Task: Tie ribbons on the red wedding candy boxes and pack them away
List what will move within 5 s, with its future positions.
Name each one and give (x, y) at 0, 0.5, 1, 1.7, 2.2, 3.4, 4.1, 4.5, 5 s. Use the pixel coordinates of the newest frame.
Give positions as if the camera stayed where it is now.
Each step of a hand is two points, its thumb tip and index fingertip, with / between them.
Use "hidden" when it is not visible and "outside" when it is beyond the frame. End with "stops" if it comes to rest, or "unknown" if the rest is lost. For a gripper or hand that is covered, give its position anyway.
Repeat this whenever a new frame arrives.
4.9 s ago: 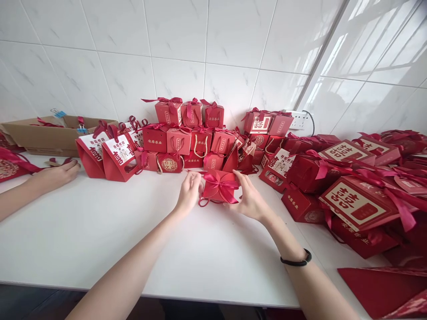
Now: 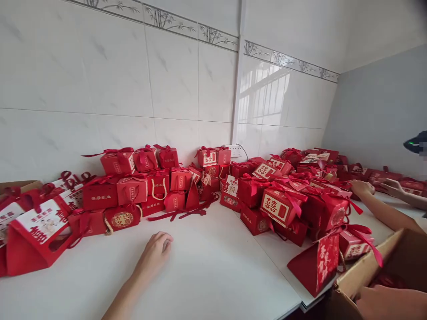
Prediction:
red candy box with ribbon bow: (118, 163) (118, 163) (118, 163) (122, 162) (130, 133) (183, 229) stops
left hand: (168, 242)/(172, 243) (154, 237)/(158, 233) (112, 207)/(87, 203) (133, 162)/(98, 153) (142, 150)/(102, 131) (182, 229)/(172, 214) (168, 222)/(163, 237) (165, 222)/(161, 237) (180, 227)/(169, 219)

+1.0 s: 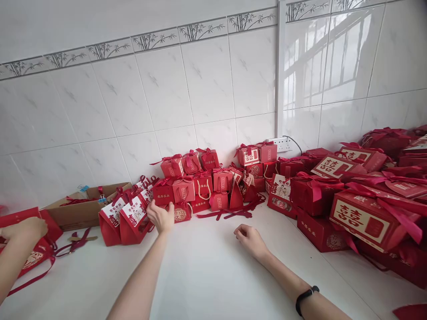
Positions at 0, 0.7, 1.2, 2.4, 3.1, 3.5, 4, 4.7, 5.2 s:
red candy box with ribbon bow: (172, 168) (174, 166) (177, 142) (230, 229) (228, 228) (228, 229) (229, 226) (232, 224) (232, 224)
left hand: (171, 202)/(156, 199) (181, 165)/(159, 160) (188, 155)/(159, 144) (229, 229)/(217, 212) (215, 221)/(211, 234) (213, 220)/(210, 234) (226, 227)/(215, 218) (221, 225)/(218, 223) (226, 235)/(229, 237)
right hand: (238, 233)/(235, 237) (238, 234)/(237, 239) (236, 231)/(237, 236) (236, 229)/(238, 220) (240, 219)/(246, 226) (239, 219)/(245, 227) (241, 217)/(246, 224) (243, 215)/(249, 223) (244, 215)/(250, 224)

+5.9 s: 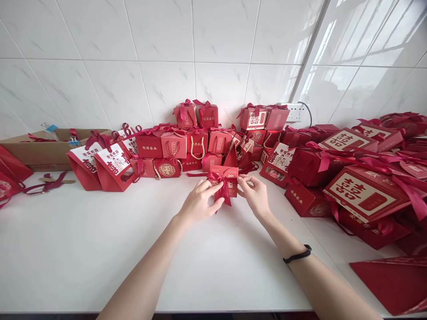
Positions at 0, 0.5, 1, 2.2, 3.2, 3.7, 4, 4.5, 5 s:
red candy box with ribbon bow: (223, 181) (223, 184) (222, 186) (242, 170) (216, 190) (216, 188) (223, 193) (223, 194) (217, 190)
left hand: (221, 198)/(224, 183) (217, 195)/(223, 183) (215, 195)/(220, 182) (221, 197)/(217, 172) (210, 181)/(206, 166) (219, 187)/(207, 171) (224, 197)/(213, 173) (224, 196)/(213, 172) (219, 185)/(211, 176)
right hand: (238, 175)/(241, 186) (239, 175)/(239, 183) (227, 196)/(228, 172) (260, 167)/(238, 169) (229, 207)/(231, 170) (236, 199)/(230, 170) (236, 181)/(232, 174) (235, 181)/(230, 178) (227, 208)/(230, 169)

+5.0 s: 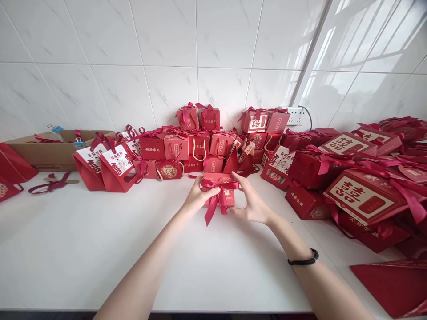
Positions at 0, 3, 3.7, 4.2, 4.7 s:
red candy box with ribbon bow and cord handle: (176, 148) (176, 148) (176, 146) (204, 161) (219, 200)
left hand: (221, 187)/(213, 178) (217, 199)/(220, 197) unknown
right hand: (228, 209)/(232, 171) (306, 153)/(299, 152) (159, 143)/(182, 139) (198, 171)/(219, 146) (233, 212)/(232, 176)

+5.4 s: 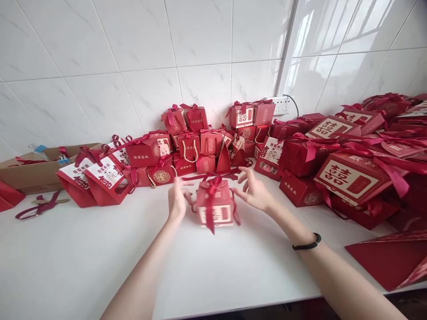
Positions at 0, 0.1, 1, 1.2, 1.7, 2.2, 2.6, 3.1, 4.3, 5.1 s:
red candy box with ribbon bow and cord handle: (215, 203) (221, 204) (222, 191) (217, 189) (221, 192) (221, 194) (220, 196) (215, 195) stops
left hand: (178, 177)/(194, 186) (176, 177)/(188, 184) (220, 206)/(204, 171) (218, 200)/(202, 171) (215, 195)/(208, 177) (224, 205)/(209, 176) (223, 198)/(209, 181) (218, 191)/(204, 180) (214, 189)/(201, 180) (214, 189)/(201, 179)
right hand: (231, 190)/(236, 171) (237, 180)/(240, 171) (235, 185)/(232, 174) (230, 197)/(228, 177) (232, 180)/(235, 190) (231, 179)/(234, 188) (230, 182)/(237, 191) (228, 184)/(233, 193) (226, 201)/(236, 210) (225, 228)/(234, 234)

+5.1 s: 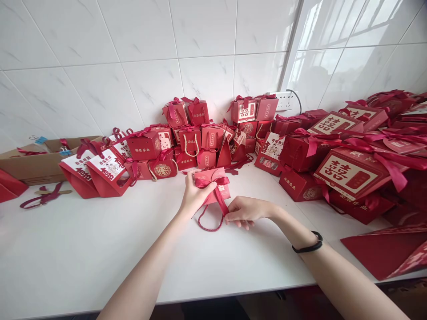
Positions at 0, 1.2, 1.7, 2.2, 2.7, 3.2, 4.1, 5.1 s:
red candy box with ribbon bow and cord handle: (212, 187) (216, 189) (215, 187) (217, 186) (217, 187) (219, 185) (219, 182) (219, 197)
left hand: (214, 182)/(201, 172) (219, 184)/(206, 173) (208, 180)/(201, 181) (201, 178)/(202, 184) (202, 178)/(202, 184) (214, 183)/(203, 185) (214, 185)/(208, 186) (205, 177)/(196, 190)
right hand: (225, 219)/(233, 225) (230, 175)/(234, 187) (230, 175)/(233, 187) (232, 173)/(234, 186) (232, 173)/(237, 187) (234, 171)/(237, 185) (235, 171)/(238, 183) (232, 174)/(237, 187)

